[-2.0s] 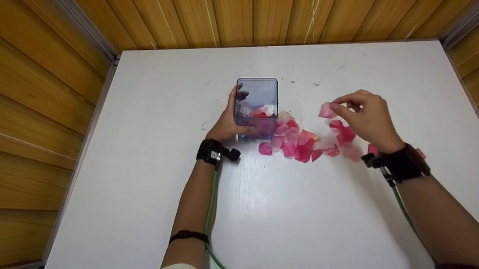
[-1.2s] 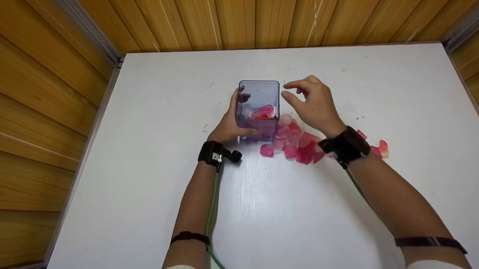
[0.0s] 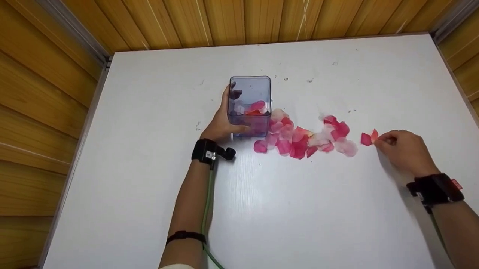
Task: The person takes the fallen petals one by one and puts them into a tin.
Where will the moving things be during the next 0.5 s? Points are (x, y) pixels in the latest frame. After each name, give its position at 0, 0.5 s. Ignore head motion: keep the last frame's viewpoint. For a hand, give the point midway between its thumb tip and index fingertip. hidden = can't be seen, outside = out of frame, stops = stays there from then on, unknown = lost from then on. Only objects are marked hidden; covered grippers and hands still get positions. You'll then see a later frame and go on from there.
coral and cream petal: (375, 137) (342, 111)
right hand: (380, 143) (356, 121)

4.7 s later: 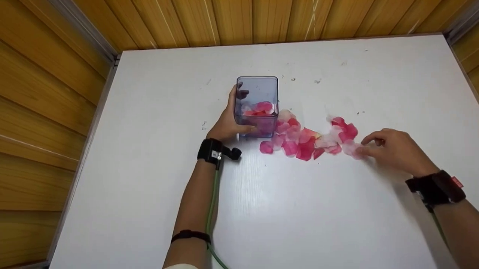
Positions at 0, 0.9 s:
light pink petal: (358, 152) (331, 115)
right hand: (364, 150) (341, 120)

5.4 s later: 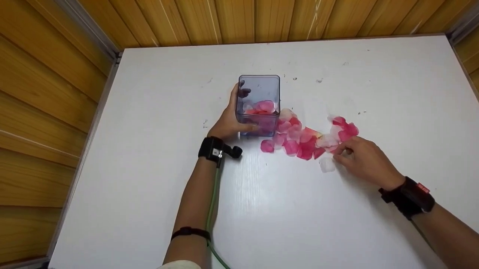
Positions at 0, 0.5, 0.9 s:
translucent white petal: (327, 164) (325, 161) (304, 129)
right hand: (339, 160) (334, 164) (314, 130)

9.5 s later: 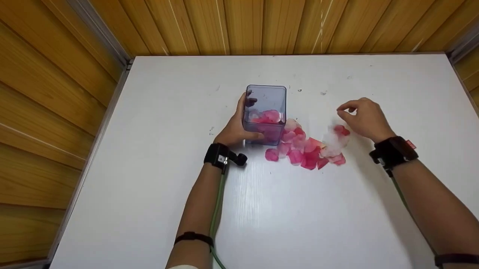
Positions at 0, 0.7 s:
sheer white petal: (338, 123) (330, 116)

